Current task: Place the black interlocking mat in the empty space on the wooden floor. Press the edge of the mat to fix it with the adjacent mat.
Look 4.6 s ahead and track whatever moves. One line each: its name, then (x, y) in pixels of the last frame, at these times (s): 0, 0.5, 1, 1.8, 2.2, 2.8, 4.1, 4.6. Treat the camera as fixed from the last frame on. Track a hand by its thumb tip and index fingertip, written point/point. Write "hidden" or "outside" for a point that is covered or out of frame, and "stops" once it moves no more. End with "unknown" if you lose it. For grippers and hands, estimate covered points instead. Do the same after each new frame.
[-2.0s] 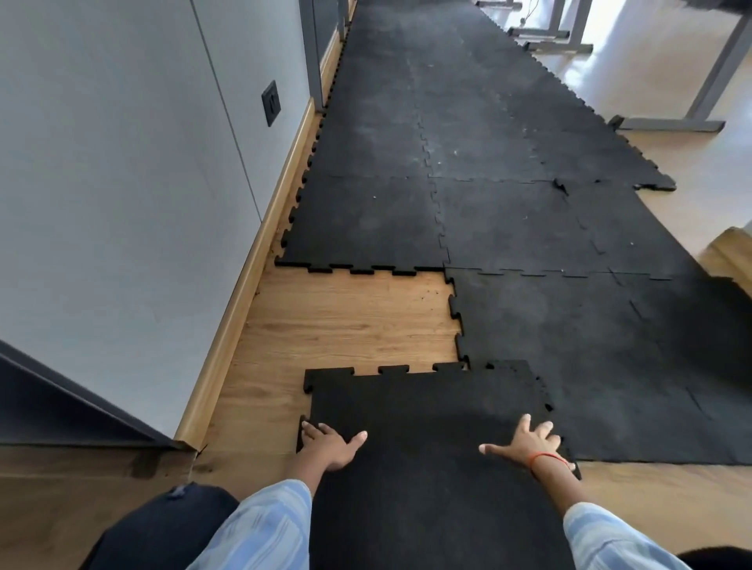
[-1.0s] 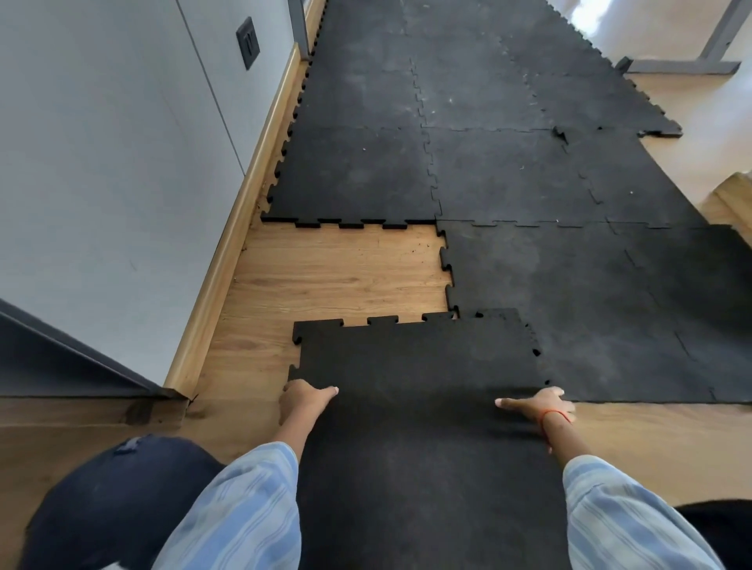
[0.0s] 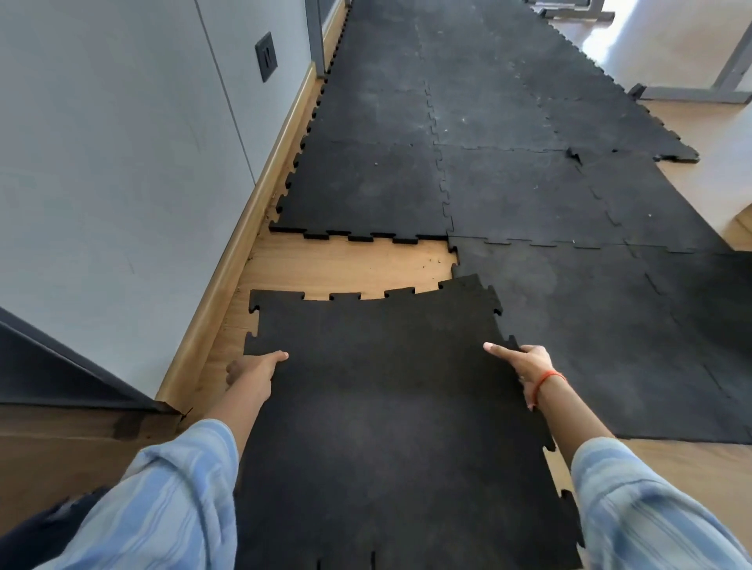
black interlocking rubber mat: (394, 423) (365, 330) (363, 324) (365, 333) (373, 323) (373, 326) (359, 315) (356, 318)
left hand: (290, 355)/(253, 366) (308, 298)/(269, 275) (298, 398)/(326, 342) (350, 362)/(340, 340) (355, 318)/(330, 299) (350, 297)/(326, 281) (281, 252)/(256, 265) (350, 276)/(324, 252)
right hand: (483, 345)/(519, 347) (446, 282)/(468, 282) (393, 402)/(399, 345) (393, 346)/(391, 296) (395, 312)/(397, 294) (422, 299)/(464, 272) (445, 267)/(466, 278) (407, 301)/(434, 275)

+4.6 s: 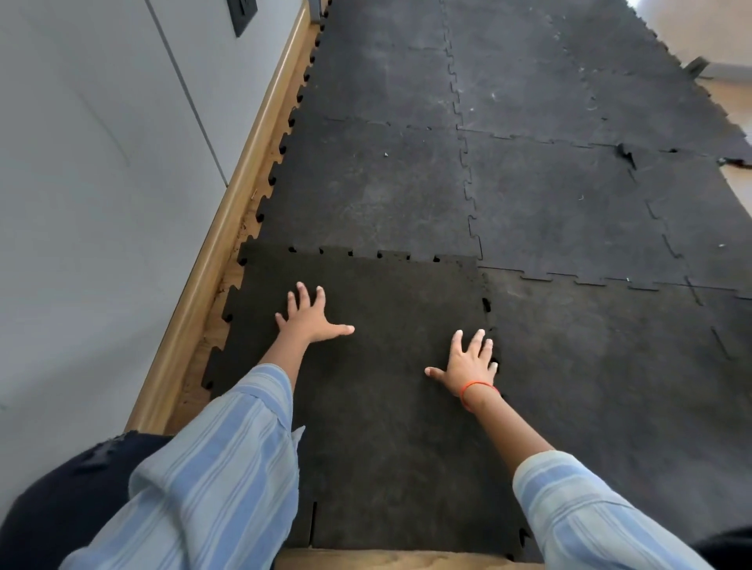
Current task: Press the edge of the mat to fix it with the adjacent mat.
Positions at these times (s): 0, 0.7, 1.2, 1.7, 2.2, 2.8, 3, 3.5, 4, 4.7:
black interlocking rubber mat: (358, 385) (369, 363) (394, 343) (381, 341) (376, 337) (372, 349) (365, 351) (360, 348) (363, 349) (379, 372)
left hand: (352, 329)/(318, 287) (383, 320)/(365, 256) (381, 318)/(362, 248) (393, 301)/(397, 247) (420, 308)/(398, 252) (365, 294)/(337, 255) (356, 292)/(338, 258) (319, 287)/(267, 253) (373, 305)/(341, 261) (432, 328)/(424, 288)
right hand: (425, 369)/(461, 330) (428, 347)/(467, 298) (427, 319)/(453, 256) (425, 319)/(453, 251) (423, 323)/(448, 263) (393, 305)/(398, 267) (371, 296)/(358, 263) (389, 302)/(424, 263) (432, 305)/(479, 285) (498, 314)/(498, 313)

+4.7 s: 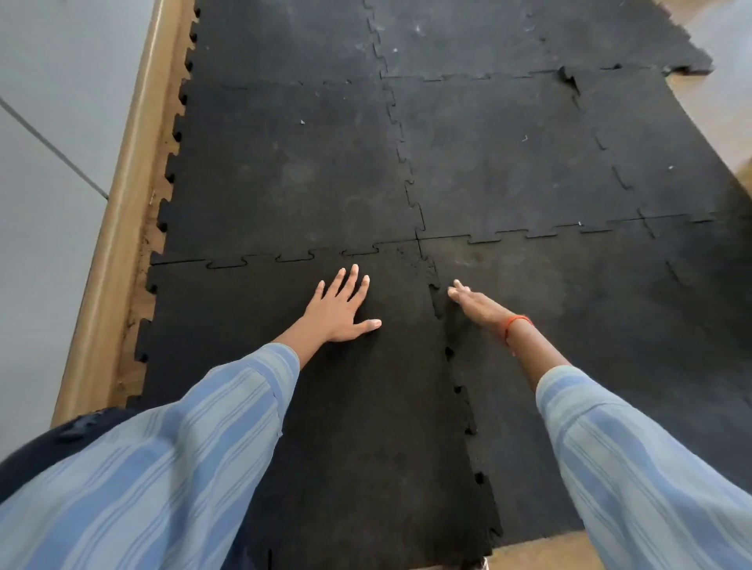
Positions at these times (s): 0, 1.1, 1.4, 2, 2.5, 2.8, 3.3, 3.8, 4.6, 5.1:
left hand: (379, 320)/(365, 275) (444, 327)/(431, 284) (443, 327)/(431, 286) (459, 389)/(446, 327) (461, 392)/(447, 326) (462, 392)/(447, 326) (463, 391)/(448, 325) (483, 404)/(455, 332) (455, 355)/(432, 303) (420, 305)/(417, 275)
right hand: (447, 292)/(449, 288) (454, 336)/(467, 329) (454, 351)/(464, 334) (470, 404)/(477, 369) (471, 411)/(489, 361) (475, 429)/(493, 370) (471, 429)/(489, 368) (497, 478)/(503, 446) (462, 415)/(463, 373) (446, 336)/(435, 298)

